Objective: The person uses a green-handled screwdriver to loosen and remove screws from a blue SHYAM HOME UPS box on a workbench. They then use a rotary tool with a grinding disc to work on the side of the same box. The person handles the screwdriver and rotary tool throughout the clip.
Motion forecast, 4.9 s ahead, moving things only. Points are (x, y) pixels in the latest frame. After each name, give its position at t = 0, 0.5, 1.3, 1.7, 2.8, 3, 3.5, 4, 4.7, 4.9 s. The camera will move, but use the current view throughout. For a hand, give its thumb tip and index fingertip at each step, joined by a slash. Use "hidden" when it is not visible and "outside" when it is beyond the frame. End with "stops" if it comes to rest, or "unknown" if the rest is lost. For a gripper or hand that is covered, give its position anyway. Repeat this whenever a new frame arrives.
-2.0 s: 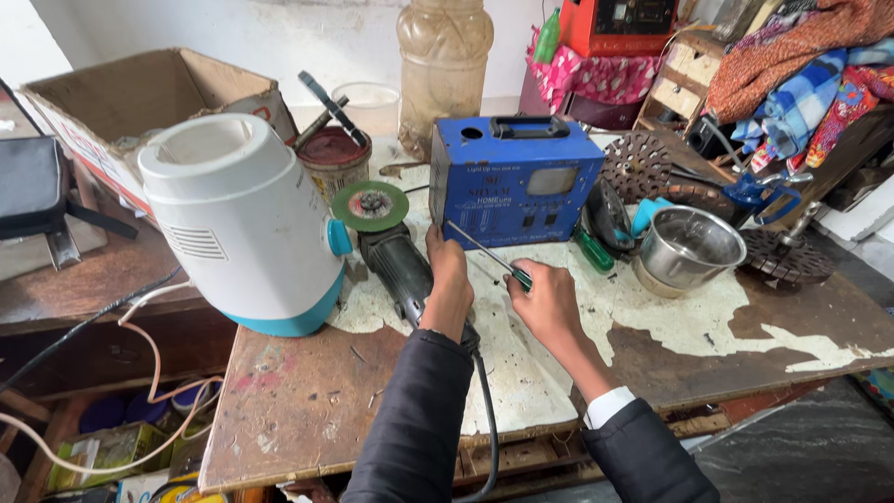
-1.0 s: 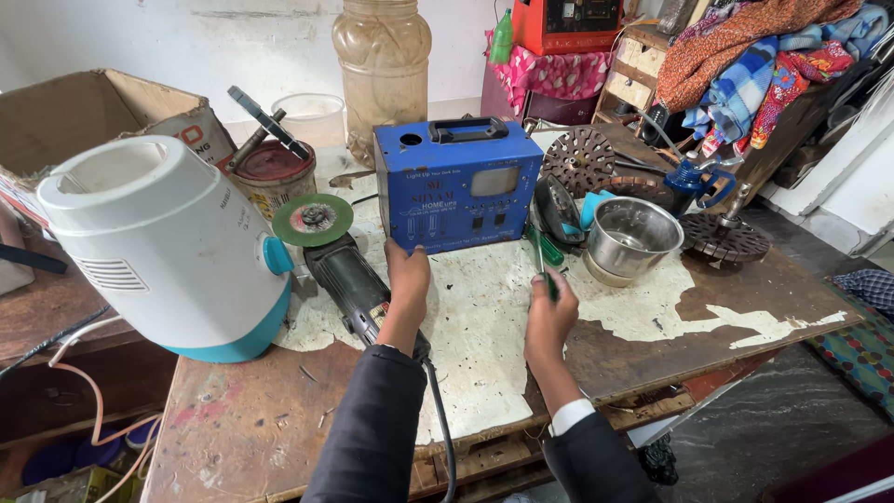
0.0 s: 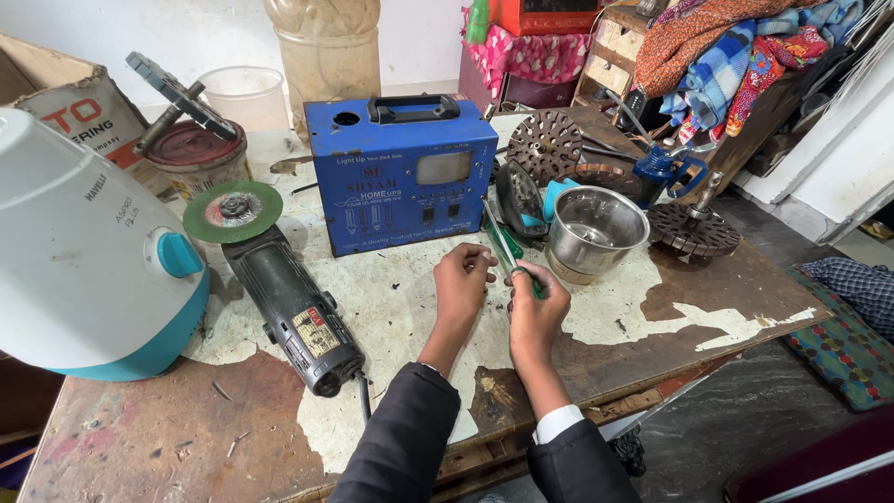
short green-handled screwdriver: (511, 258) (514, 257) (512, 255) (514, 253) (516, 250) (517, 246) (524, 246) (528, 244) (525, 243) (519, 243)
left hand: (485, 254)/(489, 253) (509, 260)/(513, 262) (507, 259)/(512, 261) (510, 261)/(517, 260) (511, 251)/(523, 252) (502, 246)/(515, 241) (507, 244)/(523, 240) (505, 246)/(522, 237) (525, 253)/(537, 244) (517, 248)/(529, 237)
right hand: (519, 272)/(515, 263) (522, 270)/(518, 263) (523, 270)/(517, 261) (519, 267)/(518, 257) (518, 276)/(537, 258) (517, 271)/(523, 257) (520, 262)/(540, 253) (530, 263)/(552, 248) (531, 260)/(540, 254) (519, 268)/(517, 255)

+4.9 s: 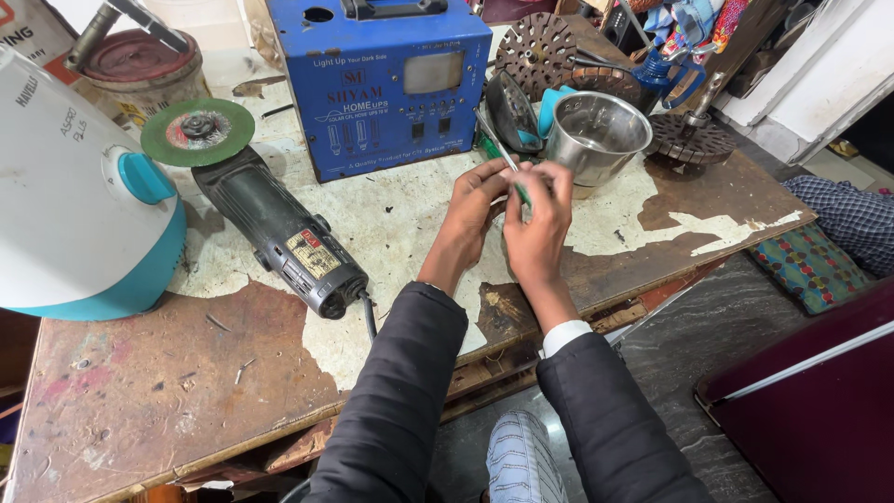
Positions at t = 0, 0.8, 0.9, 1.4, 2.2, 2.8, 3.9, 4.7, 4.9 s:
right hand: (513, 192)/(511, 177) (523, 174)/(529, 172) (514, 179)/(525, 171) (522, 186)/(530, 171) (519, 188)/(528, 175) (516, 185)/(533, 168) (511, 186)/(514, 173) (528, 181)/(549, 167) (515, 181)/(525, 166)

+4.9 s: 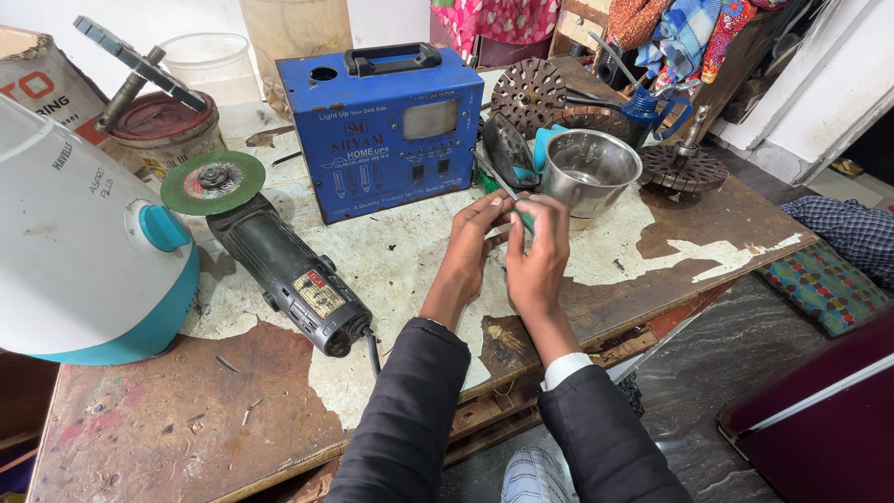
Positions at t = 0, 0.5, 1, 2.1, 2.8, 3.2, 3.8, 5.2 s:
short green-handled screwdriver: (510, 194) (507, 192) (509, 193) (517, 196) (506, 196) (510, 198) (525, 185) (538, 126)
left hand: (498, 199)/(513, 190) (495, 199)/(510, 192) (480, 198)/(477, 189) (477, 200)/(474, 192) (478, 200)/(474, 191) (478, 200)/(474, 193) (478, 198)/(475, 190) (466, 195)/(442, 168)
right hand: (514, 214)/(523, 199) (514, 219)/(522, 199) (516, 217)/(528, 198) (523, 210)/(543, 193) (509, 216)/(520, 200) (516, 216)/(526, 207) (538, 194)/(545, 187) (556, 92)/(572, 108)

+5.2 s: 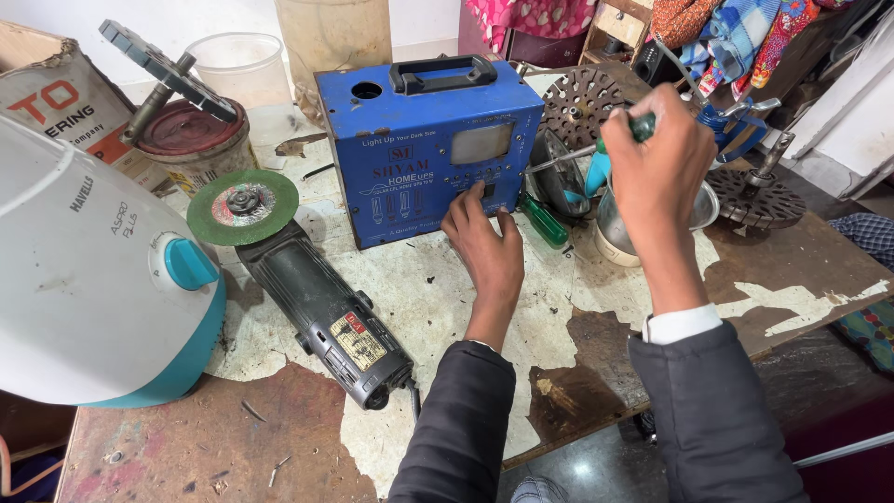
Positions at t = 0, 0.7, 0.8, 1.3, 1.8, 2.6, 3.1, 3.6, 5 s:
short green-handled screwdriver: (592, 147) (573, 92) (573, 93) (599, 124) (598, 124) (576, 133) (602, 120) (609, 119) (601, 105)
left hand: (503, 213)/(479, 183) (492, 201)/(451, 161) (496, 202)/(452, 160) (505, 209)/(461, 159) (502, 209)/(458, 161) (484, 223)/(459, 165) (484, 221)/(459, 164) (510, 204)/(456, 162) (509, 202)/(455, 168)
right hand: (616, 111)/(633, 129) (580, 43)/(603, 17) (581, 36)/(601, 24) (636, 84)/(655, 75) (633, 78)/(647, 82) (587, 97)/(604, 94) (639, 78)/(651, 75) (647, 71)/(663, 77) (635, 37)/(646, 45)

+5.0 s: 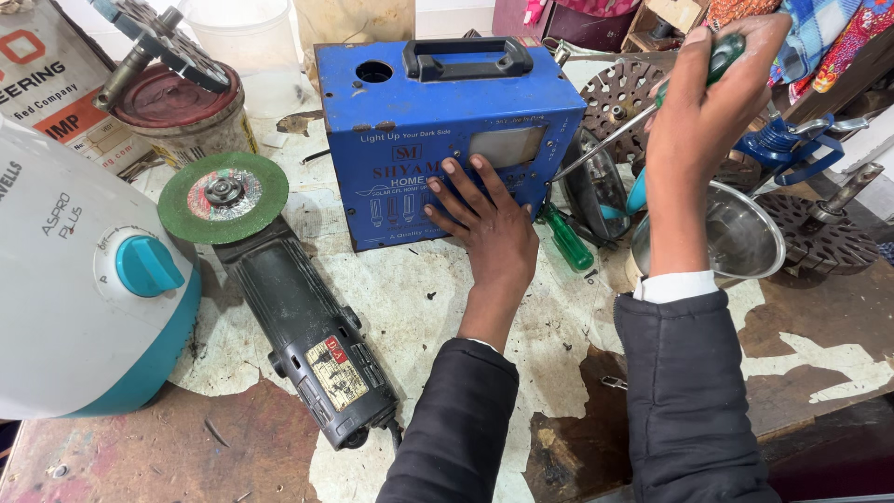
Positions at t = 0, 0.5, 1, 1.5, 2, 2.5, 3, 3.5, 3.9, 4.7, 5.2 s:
short green-handled screwdriver: (650, 110) (648, 101) (640, 80) (652, 79) (649, 81) (645, 84) (648, 81) (634, 77) (625, 73) (596, 72) (582, 71)
left hand: (529, 203)/(473, 162) (558, 139)/(564, 91) (597, 133)/(599, 117) (604, 131)/(606, 118) (600, 136)/(605, 117) (596, 139)/(603, 122) (600, 138)/(605, 118) (588, 136)/(593, 120) (589, 131)/(588, 115) (575, 109)/(572, 88) (559, 121)/(564, 83)
right hand: (704, 32)/(716, 43) (681, 26)/(697, 48) (631, 34)/(655, 47) (644, 29)/(661, 55) (640, 28)/(660, 53) (633, 34)/(655, 58) (639, 34)/(659, 61) (625, 37)/(649, 43) (603, 35)/(635, 39) (547, 203)/(563, 188) (556, 245)/(567, 216)

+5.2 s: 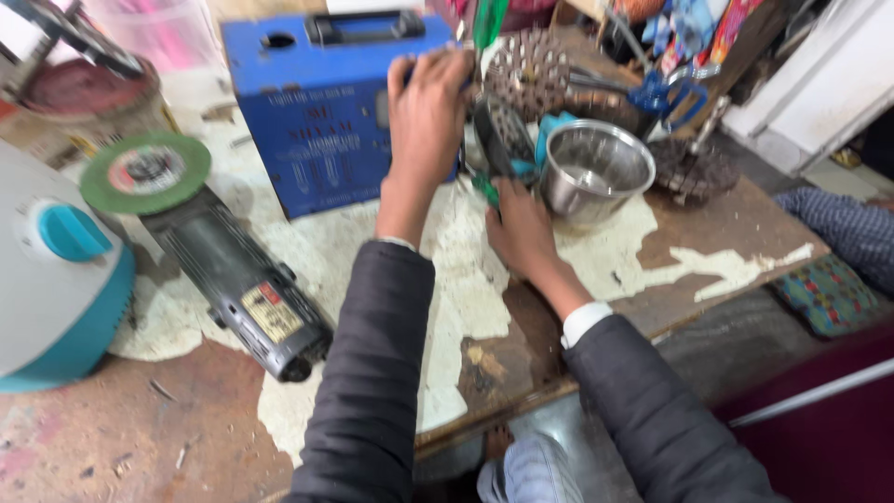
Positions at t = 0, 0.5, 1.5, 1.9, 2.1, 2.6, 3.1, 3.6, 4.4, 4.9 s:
short green-handled screwdriver: (483, 42) (477, 48) (478, 56) (481, 55) (477, 45) (465, 41) (456, 34) stops
long green-handled screwdriver: (481, 183) (480, 186) (482, 187) (483, 187) (484, 185) (497, 189) (531, 222) (559, 278) (540, 274) (539, 279)
left hand: (471, 90)/(469, 54) (471, 98)/(468, 69) (474, 100)/(467, 82) (474, 103)/(470, 88) (464, 104)/(464, 78) (461, 102)/(459, 70) (455, 95)/(450, 64) stops
right hand: (490, 211)/(497, 183) (487, 210)/(494, 185) (484, 210)/(493, 184) (487, 210)/(495, 184) (489, 207)/(496, 184) (511, 209)/(516, 193) (560, 253)/(561, 241) (595, 321)/(595, 305) (570, 323)/(571, 305) (566, 328)/(569, 312)

